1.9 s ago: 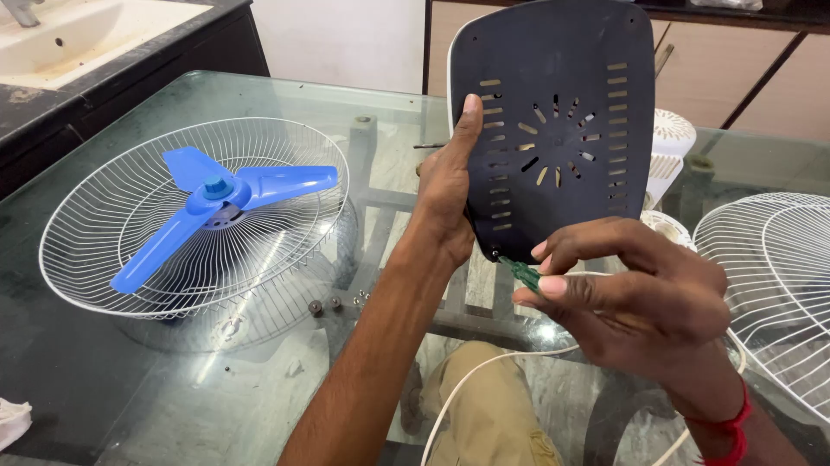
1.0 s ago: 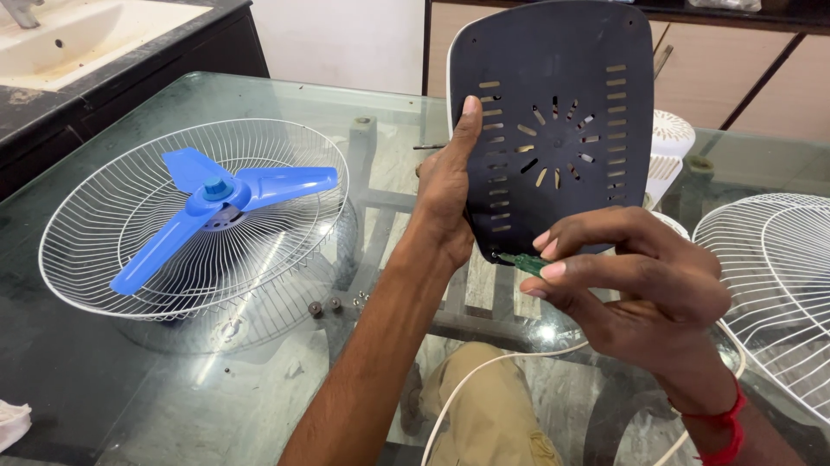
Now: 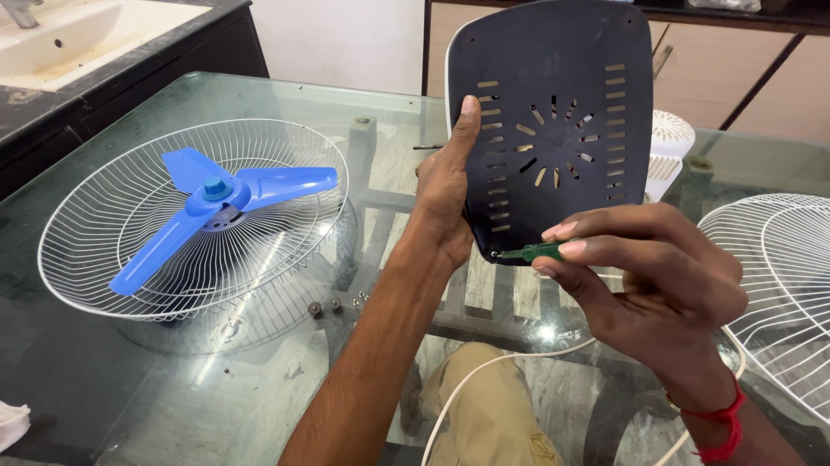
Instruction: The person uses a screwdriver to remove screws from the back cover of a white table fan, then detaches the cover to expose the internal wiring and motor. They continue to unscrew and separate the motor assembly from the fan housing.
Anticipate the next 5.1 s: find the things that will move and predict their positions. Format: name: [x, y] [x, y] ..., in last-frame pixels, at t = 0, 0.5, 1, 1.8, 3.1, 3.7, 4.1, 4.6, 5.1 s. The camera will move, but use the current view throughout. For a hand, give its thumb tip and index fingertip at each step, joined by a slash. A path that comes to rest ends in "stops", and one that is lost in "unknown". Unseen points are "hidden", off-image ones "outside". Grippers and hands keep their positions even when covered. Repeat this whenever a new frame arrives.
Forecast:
green-handled screwdriver: [536, 252] [533, 255] [536, 255] [525, 264] [529, 259] [521, 261] [510, 262] stops
right hand: [541, 266]/[573, 244] [543, 268]/[560, 244] [556, 257]/[560, 233] [549, 260]/[540, 244] [525, 274]/[550, 255] [544, 268]/[542, 246] [521, 279]/[528, 265] [557, 265]/[537, 241] [520, 274]/[528, 254]

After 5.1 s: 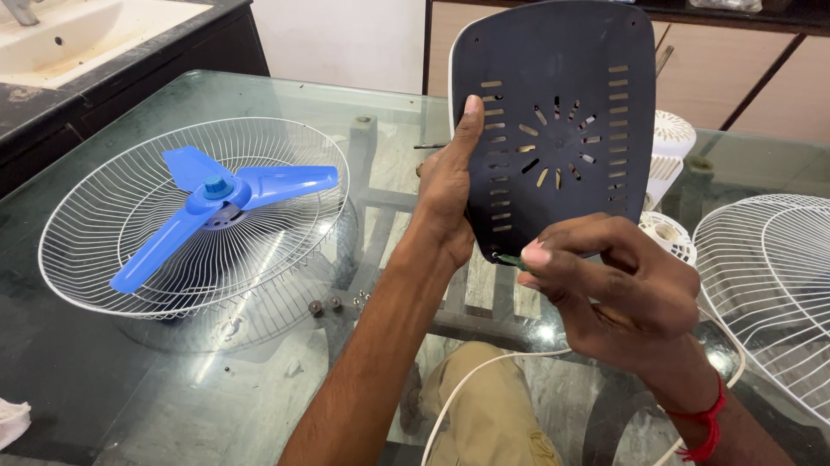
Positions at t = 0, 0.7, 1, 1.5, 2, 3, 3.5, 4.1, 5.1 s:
green-handled screwdriver: [512, 261] [510, 260] [514, 260] [507, 259] [516, 261] [505, 259] [526, 258] [531, 255] [539, 276]
right hand: [521, 273]/[530, 252] [515, 280]/[528, 257] [538, 265]/[532, 241] [509, 278]/[520, 256] [538, 277]/[534, 247] [506, 279]/[516, 251] [545, 265]/[536, 229] [538, 253]/[537, 219] [512, 277]/[508, 248]

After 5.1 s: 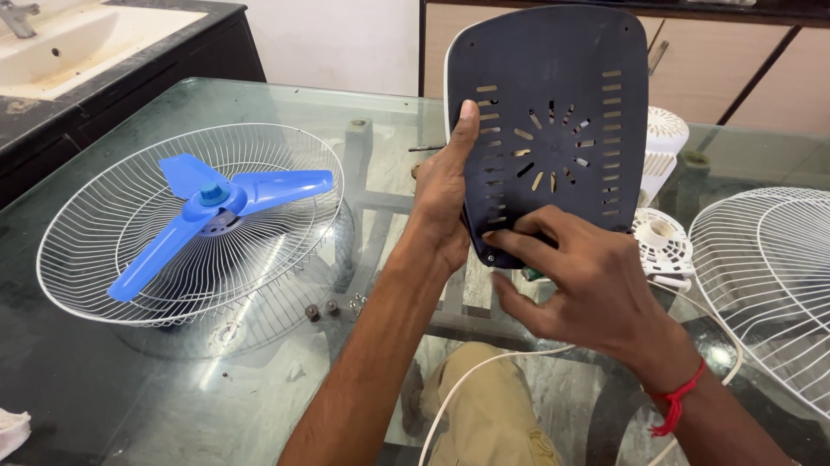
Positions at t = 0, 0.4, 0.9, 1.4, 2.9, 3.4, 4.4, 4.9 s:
white fan base with black vented cover: [547, 133] [546, 132] [547, 134] [553, 138] [532, 245] [535, 246] [547, 265] [547, 265]
green-handled screwdriver: [532, 273] [529, 280] [544, 279] [576, 272] [593, 239] [608, 238] [632, 249] [626, 254]
small silver screw: [490, 259] hidden hidden hidden hidden hidden hidden [562, 232]
left hand: [467, 108]/[507, 139] [466, 109]/[503, 140] [468, 109]/[505, 136] [473, 110]/[505, 141] [509, 224]/[504, 228] [525, 221]/[513, 145] [564, 228]/[570, 215] [550, 241]/[540, 232]
right hand: [505, 275]/[500, 246] [490, 268]/[497, 251] [491, 278]/[499, 251] [516, 280]/[520, 260] [553, 238]/[558, 223] [565, 233]/[561, 217] [566, 235]/[580, 232] [571, 240]/[577, 234]

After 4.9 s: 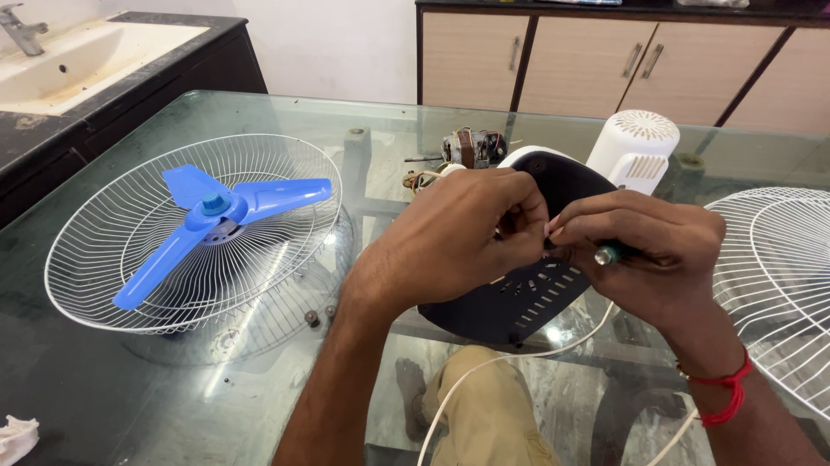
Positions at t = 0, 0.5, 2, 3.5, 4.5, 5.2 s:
white fan base with black vented cover: [525, 269] [525, 269] [525, 269] [536, 207] [478, 101] [478, 104]
green-handled screwdriver: [610, 252] [602, 257] [574, 264] [718, 212] [620, 207] [607, 214]
left hand: [534, 241]/[525, 233] [438, 231]/[430, 222] [326, 274]/[322, 281] [472, 253]/[466, 237] [404, 115]/[422, 156] [399, 112]/[425, 154]
right hand: [557, 241]/[561, 234] [537, 250]/[544, 237] [525, 275]/[529, 248] [651, 196]/[657, 198] [581, 217]/[584, 200] [570, 231]/[598, 190]

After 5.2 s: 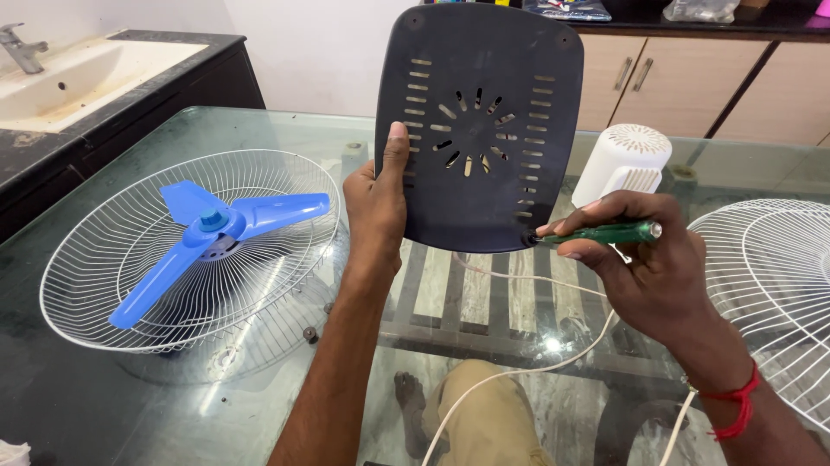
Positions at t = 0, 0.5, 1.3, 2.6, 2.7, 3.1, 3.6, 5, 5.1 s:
green-handled screwdriver: [606, 233] [608, 230] [583, 251] [578, 254] [576, 256] [585, 244] [602, 246] [593, 243] [591, 247]
right hand: [569, 250]/[597, 209] [566, 246]/[604, 194] [552, 272]/[591, 223] [574, 253]/[605, 236] [571, 252]/[600, 236] [568, 253]/[612, 221] [577, 252]/[624, 225] [589, 254]/[623, 230] [580, 252]/[619, 229]

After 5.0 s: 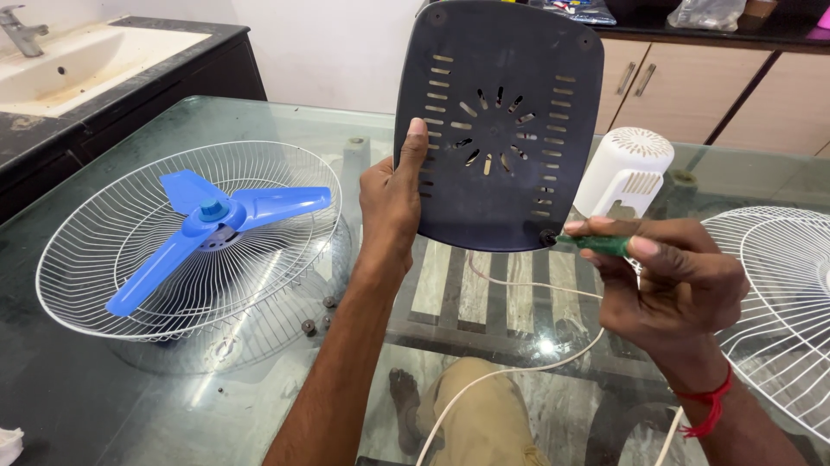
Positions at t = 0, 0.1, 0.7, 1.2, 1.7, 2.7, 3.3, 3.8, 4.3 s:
green-handled screwdriver: [602, 243] [600, 247] [609, 240] [596, 245] [604, 244] [623, 236] [616, 231] [611, 226] [618, 229]
right hand: [596, 255]/[633, 230] [587, 252]/[629, 229] [591, 246]/[637, 223] [572, 256]/[610, 233] [583, 252]/[631, 226] [616, 240]/[649, 208] [603, 243]/[645, 218] [594, 256]/[638, 212] [608, 242]/[648, 226]

